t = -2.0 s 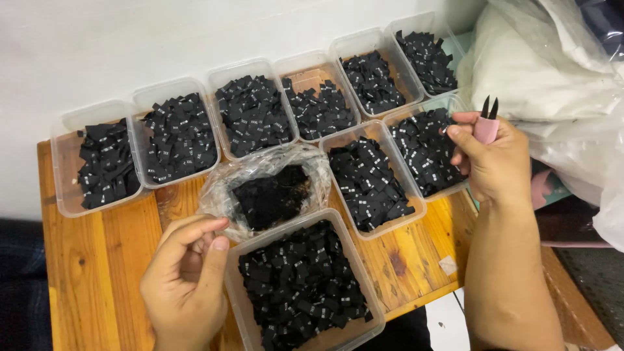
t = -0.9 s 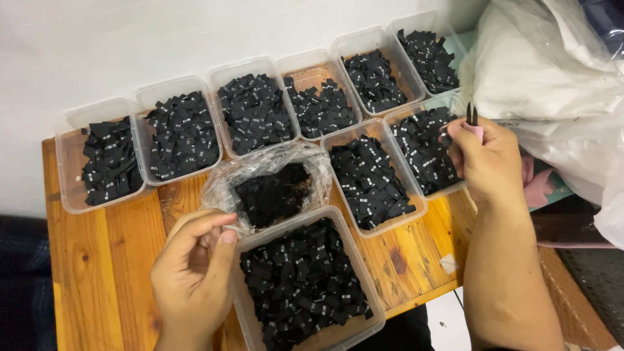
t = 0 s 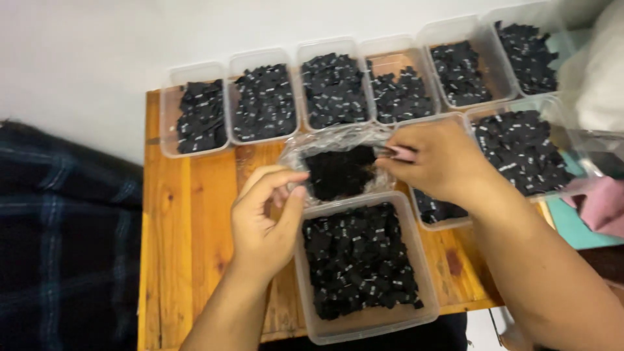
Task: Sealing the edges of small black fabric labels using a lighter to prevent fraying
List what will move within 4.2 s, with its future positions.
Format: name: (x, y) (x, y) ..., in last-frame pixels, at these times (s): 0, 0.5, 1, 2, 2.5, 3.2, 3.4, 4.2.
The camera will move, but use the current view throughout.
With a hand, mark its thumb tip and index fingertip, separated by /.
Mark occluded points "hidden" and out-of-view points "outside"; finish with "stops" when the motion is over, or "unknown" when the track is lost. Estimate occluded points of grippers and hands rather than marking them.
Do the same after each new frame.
pink thread snips: (400, 153) (362, 161) (382, 185) (393, 165) (393, 170) (385, 198) (385, 208) (377, 134)
large clear tub of black labels: (364, 263) (364, 263) (364, 263) (364, 263) (364, 263) (360, 272) (356, 287) (356, 265)
small black fabric label: hidden hidden hidden (340, 185) (342, 201) (299, 178) (297, 177) (331, 152)
left hand: (301, 186)/(305, 176) (310, 193)/(314, 188) (332, 213)/(329, 194) (337, 190)/(336, 180) (339, 208)/(344, 202) (303, 182)/(295, 179) (299, 183)/(297, 173) (327, 160)/(333, 146)
right hand: (386, 163)/(387, 153) (362, 171)/(370, 168) (368, 190)/(368, 188) (370, 166)/(366, 161) (367, 178)/(361, 170) (368, 216)/(363, 204) (368, 230)/(361, 217) (381, 139)/(355, 129)

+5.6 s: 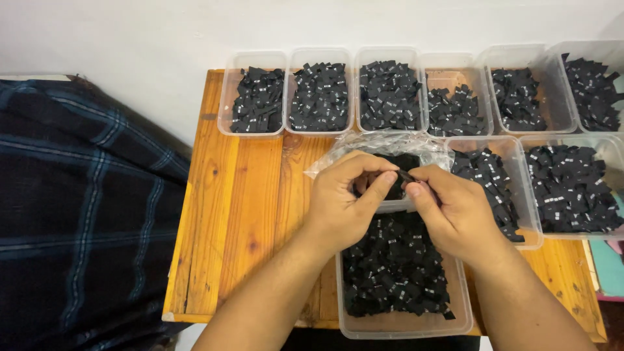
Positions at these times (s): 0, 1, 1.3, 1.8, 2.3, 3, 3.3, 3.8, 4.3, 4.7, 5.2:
right hand: (414, 181)/(405, 180) (411, 186)/(405, 185) (410, 186)/(404, 187) (424, 178)/(413, 181) (413, 188)/(408, 185) (412, 193)/(407, 183) stops

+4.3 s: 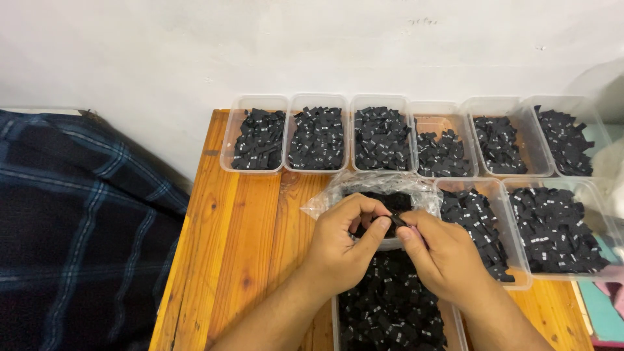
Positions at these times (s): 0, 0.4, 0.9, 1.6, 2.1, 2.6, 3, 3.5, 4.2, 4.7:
pink thread snips: (408, 226) (407, 227) (407, 228) (405, 226) (407, 222) (408, 227) (407, 227) (409, 223) (408, 225) (421, 229)
left hand: (386, 219)/(389, 217) (385, 218)/(387, 218) (385, 219)/(388, 218) (385, 219)/(388, 220) (386, 218)/(388, 218) (386, 217)/(389, 215) (387, 217)/(389, 216) (386, 216)/(387, 213) (388, 217)/(390, 214) (381, 212)/(384, 199)

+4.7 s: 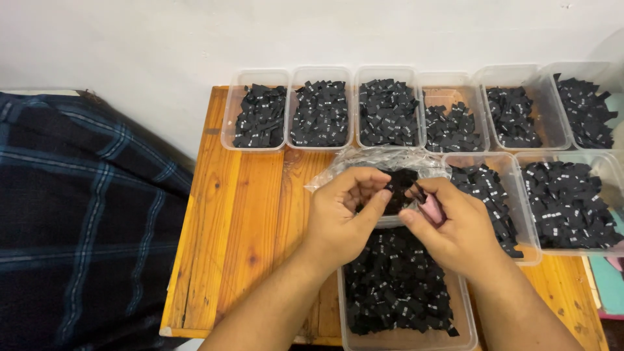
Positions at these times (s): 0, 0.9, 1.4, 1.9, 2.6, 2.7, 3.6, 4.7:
pink thread snips: (429, 206) (434, 214) (442, 211) (445, 210) (435, 204) (431, 206) stops
small black fabric label: (392, 187) (406, 198) (410, 206) (413, 206) (392, 196) (394, 191) (400, 194) (402, 196)
left hand: (387, 189)/(390, 176) (402, 200)/(404, 191) (399, 198)/(401, 196) (389, 184)/(400, 190) (392, 201)/(385, 194) (396, 196)/(394, 182) (393, 195)/(397, 191) (395, 196)/(399, 192)
right hand: (404, 211)/(410, 190) (406, 208)/(410, 202) (419, 210)/(420, 214) (423, 210)/(425, 213) (426, 204)/(414, 189) (415, 206)/(411, 191) stops

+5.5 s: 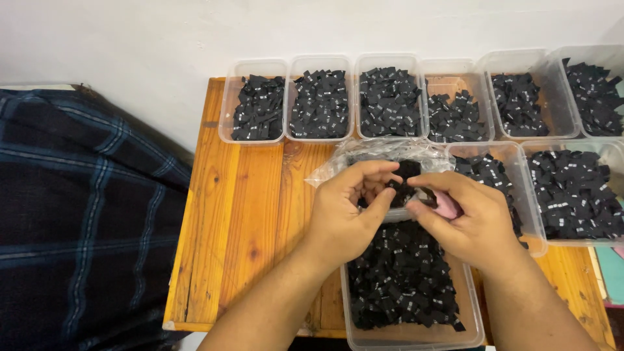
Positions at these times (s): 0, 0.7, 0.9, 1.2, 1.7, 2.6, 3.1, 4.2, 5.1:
pink thread snips: (439, 202) (447, 205) (448, 206) (453, 205) (449, 208) (447, 196) (436, 206) stops
small black fabric label: (395, 185) (404, 192) (409, 196) (414, 198) (413, 201) (408, 188) (402, 191) stops
left hand: (392, 190)/(395, 167) (397, 193)/(393, 188) (400, 199)/(395, 191) (404, 200)/(401, 196) (409, 205)/(405, 181) (397, 187)/(403, 181) (395, 187)/(400, 185) (399, 190)/(404, 189) (400, 190)/(405, 189)
right hand: (411, 205)/(415, 182) (419, 204)/(416, 191) (415, 206)/(416, 194) (425, 201)/(425, 200) (421, 204)/(421, 204) (444, 198)/(426, 182) (422, 203)/(415, 193) (416, 204)/(411, 194) (417, 204)/(411, 195)

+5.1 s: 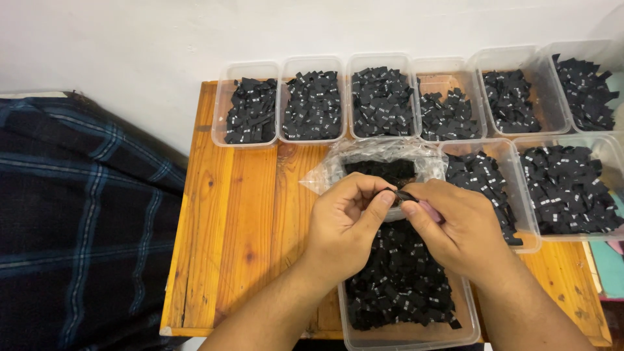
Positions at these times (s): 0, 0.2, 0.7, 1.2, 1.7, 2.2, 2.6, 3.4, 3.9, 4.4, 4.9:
pink thread snips: (424, 207) (425, 207) (427, 205) (426, 207) (426, 207) (426, 208) (429, 206) (428, 196) (429, 197) (431, 191) (444, 182)
small black fabric label: (397, 193) (397, 193) (395, 192) (394, 191) (393, 192) (394, 192) (393, 192) (376, 177) (373, 173) hidden hidden
left hand: (390, 191)/(395, 189) (390, 191)/(395, 189) (393, 193)/(395, 186) (393, 192)/(395, 187) (394, 192)/(396, 187) (394, 192)/(396, 187) (392, 191)/(395, 186) (373, 183)/(369, 166) (372, 182)/(368, 167) (237, 129)/(231, 120) (354, 186)/(365, 176)
right hand: (409, 203)/(403, 195) (408, 202)/(403, 195) (413, 202)/(405, 196) (412, 202)/(404, 196) (410, 202)/(401, 196) (410, 202)/(401, 198) (413, 200)/(406, 195) (409, 203)/(411, 183) (408, 204)/(418, 151) (409, 196)/(411, 166) (423, 176)/(425, 168)

